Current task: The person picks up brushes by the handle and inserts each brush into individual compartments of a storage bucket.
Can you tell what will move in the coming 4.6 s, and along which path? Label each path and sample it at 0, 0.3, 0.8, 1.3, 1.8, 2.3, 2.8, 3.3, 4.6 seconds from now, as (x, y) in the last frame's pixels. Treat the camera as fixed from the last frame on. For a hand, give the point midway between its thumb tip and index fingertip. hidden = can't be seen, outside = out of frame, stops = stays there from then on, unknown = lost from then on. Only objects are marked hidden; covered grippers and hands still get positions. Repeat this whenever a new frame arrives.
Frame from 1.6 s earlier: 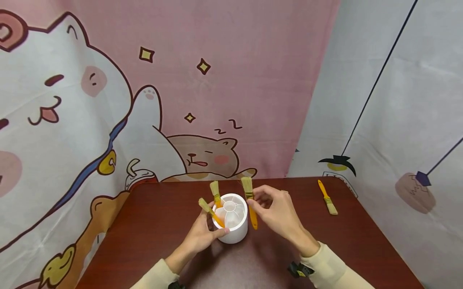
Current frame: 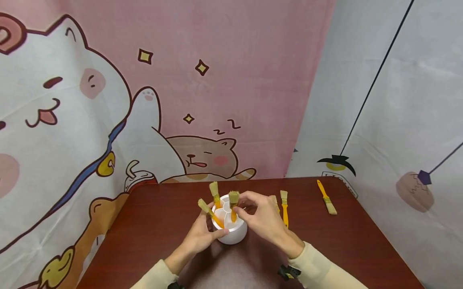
orange-handled brush: (234, 207) (233, 208) (232, 211) (231, 216) (228, 221) (225, 224) (216, 220) stops
right hand: (239, 208) (238, 210) (237, 214) (238, 219) (234, 225) (235, 225) (243, 220) (256, 212) (281, 204)

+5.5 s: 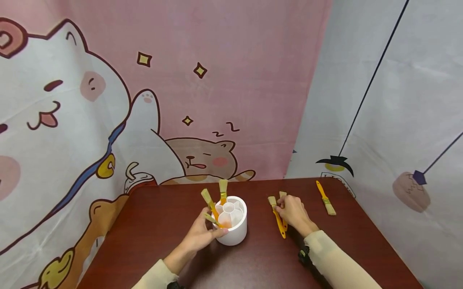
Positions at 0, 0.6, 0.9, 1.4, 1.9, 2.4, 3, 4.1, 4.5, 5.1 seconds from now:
orange-handled brush: (277, 215) (275, 214) (274, 213) (274, 215) (272, 213) (271, 211) (267, 211) (252, 210) (238, 209) (224, 214)
right hand: (281, 207) (278, 208) (279, 209) (279, 209) (277, 208) (276, 209) (274, 206) (266, 203) (258, 201) (248, 201)

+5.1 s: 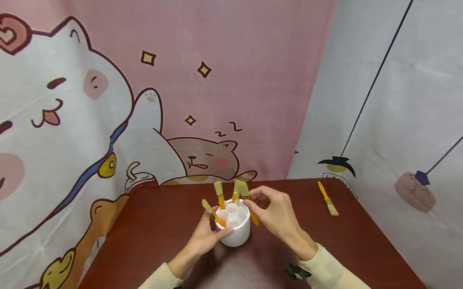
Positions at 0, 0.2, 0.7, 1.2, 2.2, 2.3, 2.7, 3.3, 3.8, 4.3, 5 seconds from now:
orange-handled brush: (249, 203) (246, 203) (242, 204) (237, 203) (232, 211) (232, 211) (233, 214) (232, 221) (230, 225) (221, 222) (221, 222)
right hand: (252, 201) (249, 200) (245, 201) (242, 203) (239, 211) (239, 211) (240, 217) (241, 223) (239, 226) (246, 220) (275, 205)

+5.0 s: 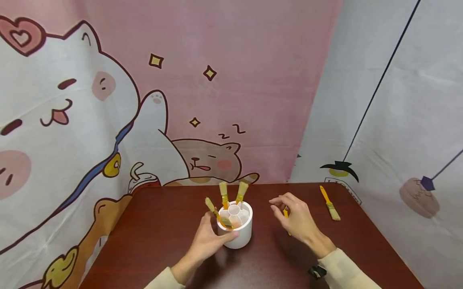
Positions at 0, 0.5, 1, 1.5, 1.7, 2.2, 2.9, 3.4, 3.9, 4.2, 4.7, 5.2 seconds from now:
orange-handled brush: (286, 213) (286, 213) (286, 213) (286, 213) (286, 213) (286, 213) (289, 214) (288, 215) (286, 213) (284, 212) (280, 208) (276, 205)
right hand: (277, 207) (287, 205) (293, 206) (292, 206) (291, 206) (290, 207) (290, 210) (288, 210) (286, 209) (284, 208) (281, 205) (278, 201)

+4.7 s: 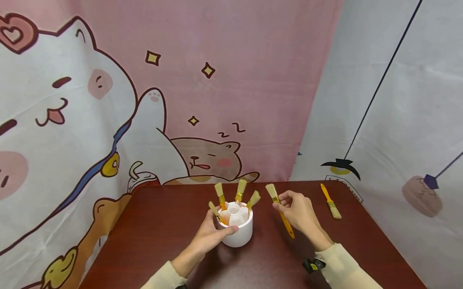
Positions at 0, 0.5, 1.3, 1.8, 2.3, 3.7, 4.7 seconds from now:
orange-handled brush: (280, 210) (276, 207) (261, 204) (253, 204) (246, 202) (236, 213) (234, 221)
right hand: (282, 204) (279, 201) (264, 201) (256, 201) (250, 200) (243, 216) (242, 224)

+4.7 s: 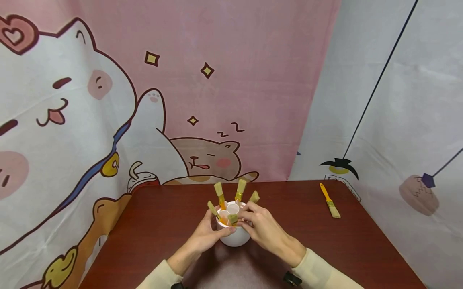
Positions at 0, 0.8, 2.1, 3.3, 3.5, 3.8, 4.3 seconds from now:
orange-handled brush: (234, 221) (231, 222) (221, 217) stops
right hand: (241, 223) (243, 219) (280, 198) (319, 199) (326, 198) (333, 197) (335, 199)

